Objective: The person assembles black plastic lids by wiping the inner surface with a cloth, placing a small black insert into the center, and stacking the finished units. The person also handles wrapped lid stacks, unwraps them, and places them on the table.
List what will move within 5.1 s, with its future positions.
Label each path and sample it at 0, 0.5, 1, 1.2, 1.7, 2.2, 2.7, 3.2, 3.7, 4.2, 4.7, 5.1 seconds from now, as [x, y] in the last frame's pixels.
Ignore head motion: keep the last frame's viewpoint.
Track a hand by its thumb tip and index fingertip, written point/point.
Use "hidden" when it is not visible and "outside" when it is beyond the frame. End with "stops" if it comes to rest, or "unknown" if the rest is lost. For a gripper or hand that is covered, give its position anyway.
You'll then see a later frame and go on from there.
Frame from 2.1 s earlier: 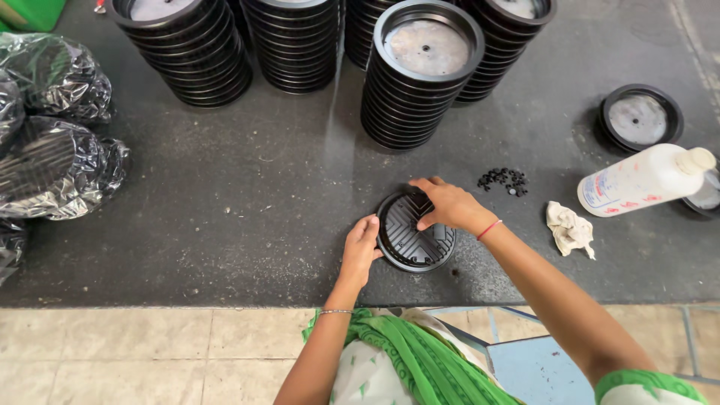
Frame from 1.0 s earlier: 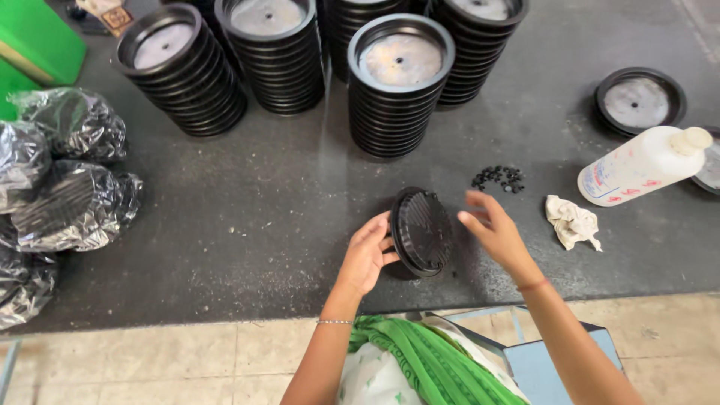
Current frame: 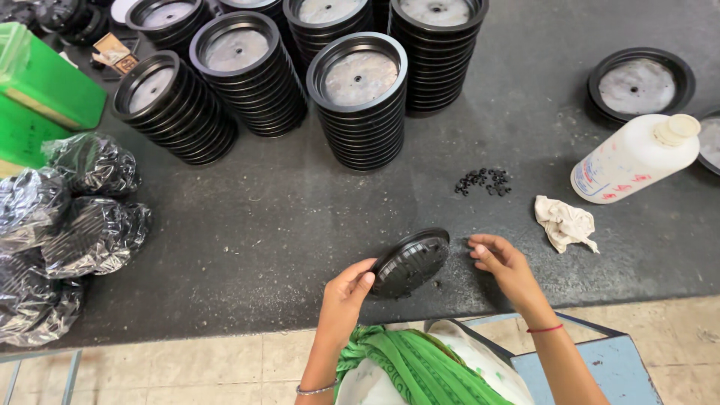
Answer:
black round lid with metal inner plate: [409, 263] [400, 271] [383, 262] [384, 262] [386, 260] [355, 241] [350, 50] outside outside [135, 64] [143, 80] [132, 84]
left hand: [371, 274]/[377, 261] [352, 268]/[355, 259] [348, 278]/[349, 261] [349, 280]/[352, 265] [354, 278]/[362, 266] [323, 256]/[312, 240] [321, 264]/[300, 255] [322, 269]/[303, 262] [326, 268]/[307, 261] [279, 285]/[272, 274] [190, 316]/[189, 308] [190, 315]/[189, 307]
right hand: [480, 248]/[473, 239] [463, 252]/[451, 247] [431, 268]/[418, 253] [430, 266]/[413, 250] [427, 262]/[412, 244] [415, 252]/[401, 241] [396, 87]/[385, 78] [449, 13]/[447, 6] [410, 31]/[404, 15] [190, 87]/[177, 81] [183, 94]/[172, 89] [172, 102]/[158, 90]

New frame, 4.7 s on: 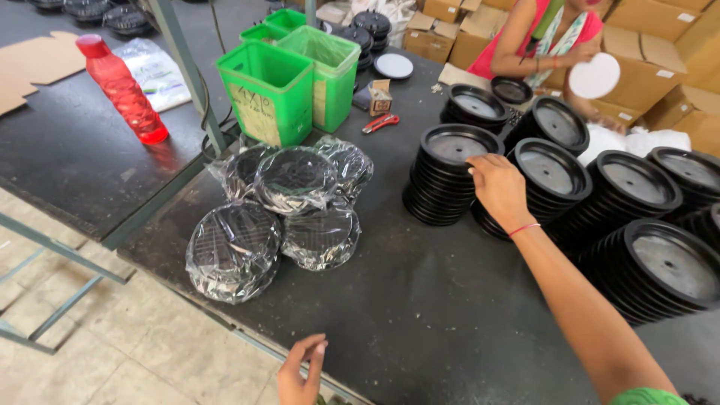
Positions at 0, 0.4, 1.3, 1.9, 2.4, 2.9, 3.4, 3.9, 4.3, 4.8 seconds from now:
black ribbed lid pair: [296, 177] [296, 177] [305, 178] [405, 285] [422, 299] [426, 302] [424, 300] [423, 296] [428, 291] [417, 304]
clear plastic bag: [296, 179] [296, 179] [305, 180] [406, 287] [421, 305] [423, 308] [421, 305] [421, 302] [425, 299] [417, 309]
left hand: [320, 347]/[320, 336] [350, 357]/[349, 346] [276, 169]/[275, 174] [402, 267]/[413, 248] [417, 316]/[427, 290] [417, 305]/[418, 300] [405, 300]/[414, 282] [410, 314]/[415, 280] [415, 306]/[418, 302] [382, 285]/[383, 286]
right hand: [475, 170]/[470, 162] [469, 173]/[468, 159] [346, 181]/[346, 191] [434, 309]/[414, 295] [427, 333]/[437, 300] [435, 324]/[440, 314] [443, 320]/[442, 301] [427, 326]/[441, 292] [424, 328]/[427, 316] [457, 334]/[455, 331]

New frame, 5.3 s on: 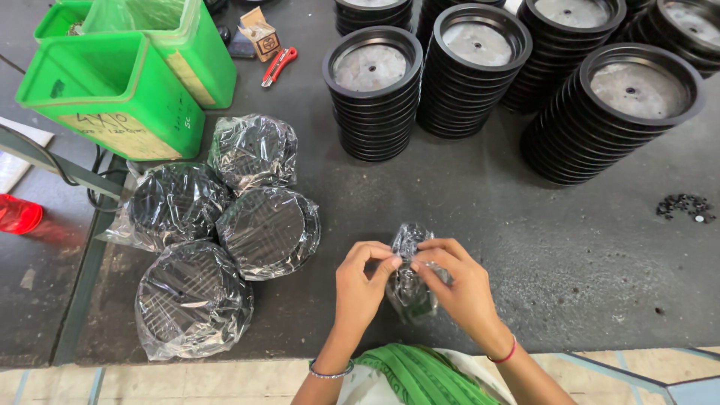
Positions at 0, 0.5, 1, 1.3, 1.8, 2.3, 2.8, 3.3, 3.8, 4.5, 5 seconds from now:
black ribbed lid pair: [412, 272] [427, 261] [446, 279] [455, 283] [448, 296] [475, 207] [468, 178] stops
black ribbed lid pair: [268, 232] [268, 232] [268, 232] [268, 232] [268, 232] [268, 232] [268, 232] [272, 225] [388, 257] [396, 283] [394, 280]
clear plastic bag: [412, 270] [432, 259] [460, 269] [458, 282] [455, 295] [388, 273] [376, 282] [328, 318] [359, 314] [374, 296] [357, 281]
clear plastic bag: [268, 232] [268, 232] [268, 232] [268, 232] [268, 232] [268, 232] [268, 232] [272, 225] [388, 257] [396, 283] [399, 279]
left hand: [395, 258]/[389, 252] [407, 237]/[406, 234] [479, 269]/[472, 264] [516, 301]/[510, 295] [409, 247]/[408, 250] [343, 254]/[344, 253] [372, 306]/[367, 301] [332, 310]/[332, 309] [374, 300]/[365, 301] [397, 282]/[398, 272] [367, 264]/[366, 259]
right hand: [417, 268]/[417, 257] [481, 256]/[480, 243] [498, 273]/[504, 238] [505, 292]/[500, 278] [489, 295]/[486, 282] [518, 224]/[512, 223] [395, 229]/[388, 230] [335, 205]/[333, 209] [448, 235]/[447, 232] [418, 290]/[416, 279] [440, 282]/[442, 277]

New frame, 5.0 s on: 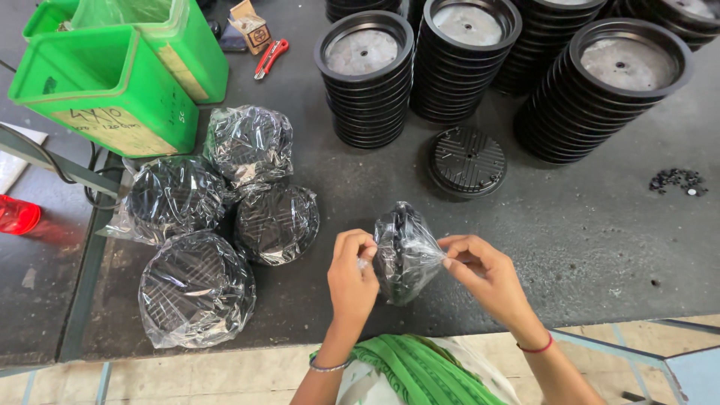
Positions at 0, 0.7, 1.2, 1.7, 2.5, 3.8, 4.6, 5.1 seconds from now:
black ribbed lid pair: [402, 254] [427, 253] [438, 248] [452, 255] [438, 283] [533, 206] [550, 209] [560, 211]
black ribbed lid pair: [197, 289] [197, 289] [197, 289] [197, 289] [197, 289] [197, 289] [221, 275] [375, 250]
clear plastic bag: [363, 263] [384, 285] [408, 284] [412, 266] [373, 282] [370, 274] hidden hidden
clear plastic bag: [406, 253] [431, 251] [455, 242] [470, 255] [447, 282] [362, 275] [205, 343] [232, 313]
clear plastic bag: [197, 289] [197, 289] [197, 289] [197, 289] [197, 289] [197, 289] [221, 275] [376, 253]
left hand: [373, 247]/[372, 241] [385, 243]/[381, 241] [410, 244]/[407, 244] [432, 254]/[429, 251] [396, 239]/[389, 237] [364, 280]/[360, 267] [233, 327]/[210, 328] [268, 287]/[245, 315]
right hand: [445, 261]/[446, 257] [480, 239]/[475, 240] [445, 271]/[443, 262] [504, 253]/[512, 200] [471, 282]/[471, 274] [535, 208]/[543, 203] [252, 247]/[265, 237] [395, 246]/[413, 225]

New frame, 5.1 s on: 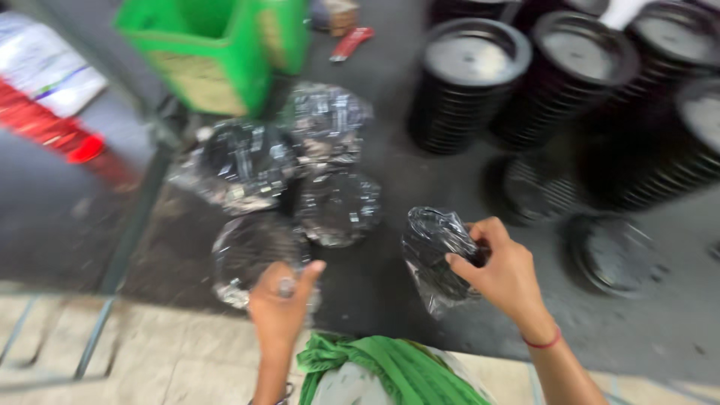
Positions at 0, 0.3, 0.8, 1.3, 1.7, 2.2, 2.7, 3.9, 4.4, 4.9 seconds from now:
black ribbed lid pair: [441, 256] [480, 264] [492, 282] [482, 280] [493, 283] [501, 283] [480, 285] [449, 284] [444, 287] [443, 293]
clear plastic bag: [286, 287] [441, 276] [451, 285] [413, 275] [438, 266] [457, 259] [486, 288] [357, 266] [344, 274] [382, 268]
clear plastic bag: [441, 260] [480, 266] [492, 282] [482, 278] [493, 280] [501, 283] [483, 286] [437, 286] [427, 288] [434, 295]
left hand: [314, 269]/[287, 291] [466, 274]/[456, 237] [469, 278]/[471, 269] [433, 259]/[429, 256] [458, 253]/[451, 247] [480, 247]/[473, 245] [514, 285]/[505, 280] [369, 254]/[361, 260] [355, 259]/[351, 266] [401, 262]/[394, 260]
right hand: [453, 256]/[477, 240] [480, 270]/[494, 242] [486, 288]/[485, 270] [511, 282]/[510, 273] [505, 265]/[505, 252] [488, 321]/[484, 281] [502, 285]/[503, 278] [496, 277]/[492, 273] [488, 278]/[484, 275] [482, 275]/[476, 280]

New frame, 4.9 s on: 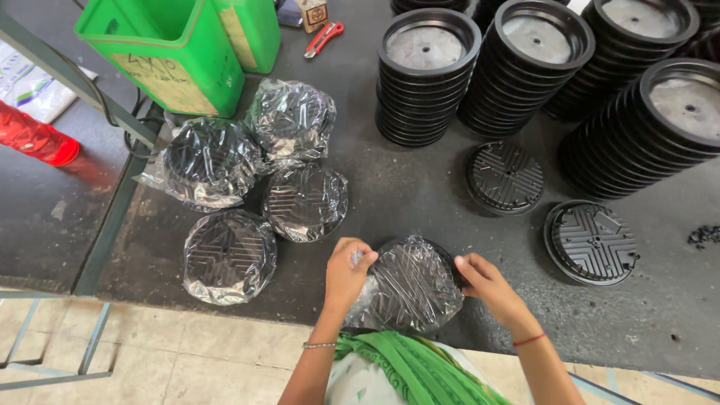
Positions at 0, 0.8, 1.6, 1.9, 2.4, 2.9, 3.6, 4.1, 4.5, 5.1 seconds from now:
black ribbed lid pair: [414, 282] [413, 281] [442, 279] [437, 280] [433, 286] [432, 290] [427, 286] [437, 296] [434, 301] [434, 305]
clear plastic bag: [357, 260] [342, 259] hidden hidden hidden hidden hidden hidden hidden hidden
clear plastic bag: [405, 285] [405, 283] [417, 286] [414, 291] [415, 304] [416, 308] [409, 302] [421, 311] [414, 314] [410, 321]
left hand: [375, 254]/[369, 252] [350, 247]/[353, 252] [358, 233]/[384, 216] [408, 251]/[407, 250] [403, 271]/[400, 267] [400, 284]/[400, 280] [391, 276]/[387, 269] [403, 288]/[399, 282] [401, 290]/[402, 288] [405, 303]/[391, 287]
right hand: [458, 264]/[453, 269] [455, 262]/[453, 266] [482, 251]/[480, 250] [476, 250]/[476, 250] [469, 256]/[466, 258] [464, 258]/[461, 261] [467, 258]/[465, 262] [435, 258]/[421, 254] [436, 272]/[424, 269] [444, 282]/[435, 277]

